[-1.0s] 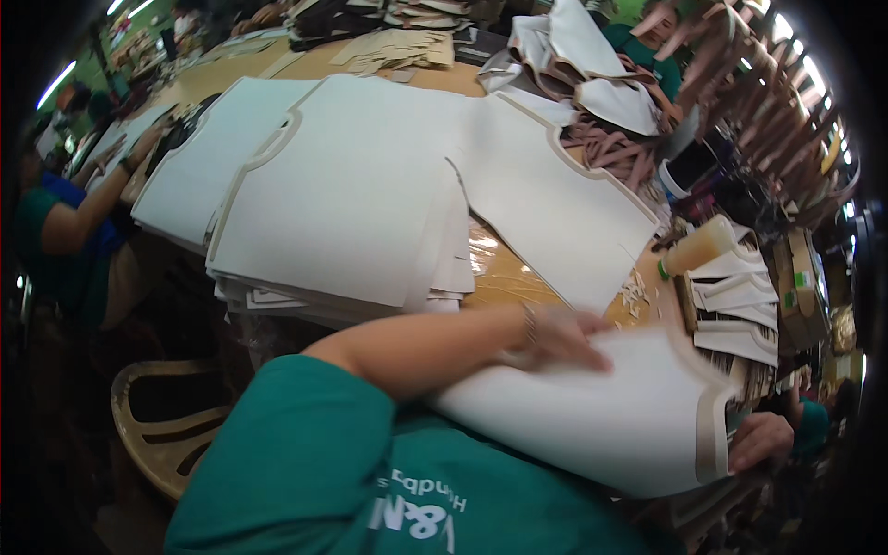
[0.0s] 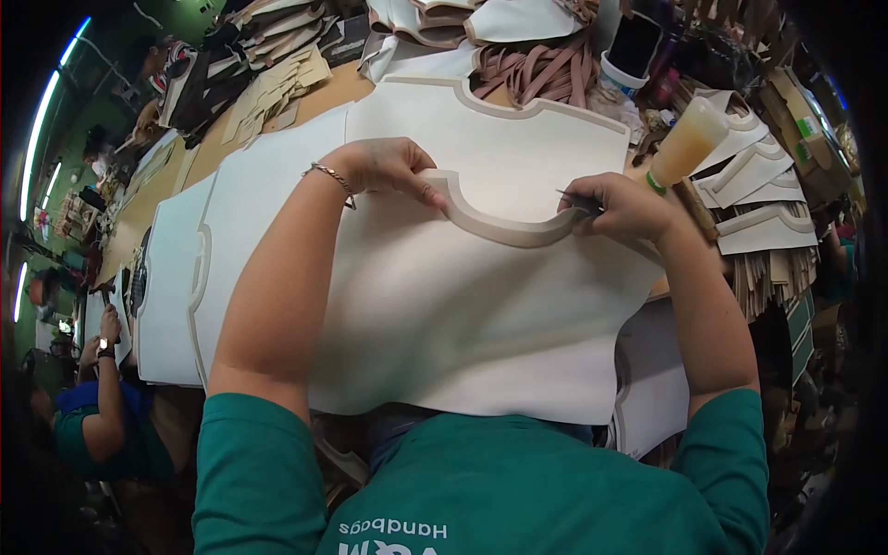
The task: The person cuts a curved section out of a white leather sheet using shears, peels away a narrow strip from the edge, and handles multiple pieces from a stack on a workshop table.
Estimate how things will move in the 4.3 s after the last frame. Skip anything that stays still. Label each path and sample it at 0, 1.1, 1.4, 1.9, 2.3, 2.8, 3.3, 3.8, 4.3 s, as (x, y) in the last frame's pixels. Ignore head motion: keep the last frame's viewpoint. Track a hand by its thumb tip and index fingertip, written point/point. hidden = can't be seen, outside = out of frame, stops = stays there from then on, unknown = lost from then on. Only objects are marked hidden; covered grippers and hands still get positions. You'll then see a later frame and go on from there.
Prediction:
white leather panel with beige trim: (479, 319) (456, 352) (464, 358) (464, 362) (482, 378) (390, 271) (484, 311) (507, 348) (518, 331)
small black shears: (583, 203) (534, 296) (542, 302) (543, 306) (649, 173) (648, 341) (599, 309) (631, 379) (611, 361)
left hand: (446, 210)/(436, 198) (488, 290)/(476, 281) (504, 302)/(498, 291) (516, 318)/(518, 300) (520, 353)/(515, 334) (553, 108)/(541, 71) (492, 487)/(553, 424) (500, 490)/(551, 466) (496, 488)/(540, 465)
right hand: (579, 236)/(569, 211) (528, 271)/(518, 277) (536, 277)/(526, 281) (539, 284)/(532, 288) (627, 182)/(636, 179) (581, 379)/(608, 349) (563, 319)/(551, 304) (630, 344)/(617, 348) (617, 332)/(601, 338)

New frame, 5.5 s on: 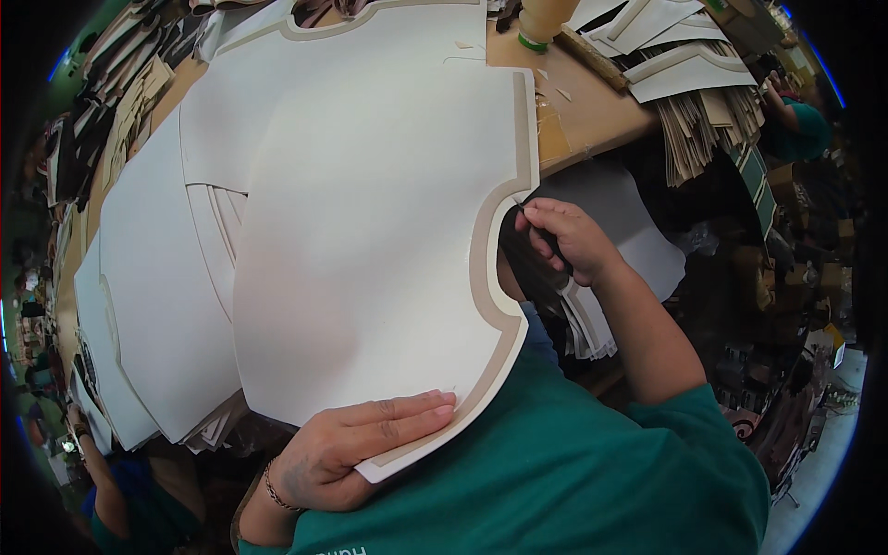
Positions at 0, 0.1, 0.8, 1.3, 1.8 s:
left hand: (395, 455)/(448, 415) (394, 457)/(446, 415) (393, 459)/(433, 416) (395, 459)/(429, 416) (388, 462)/(419, 419)
right hand: (531, 211)/(523, 229) (534, 214)/(525, 232) (535, 222)/(528, 240) (525, 223)/(534, 243) (527, 226)/(532, 248)

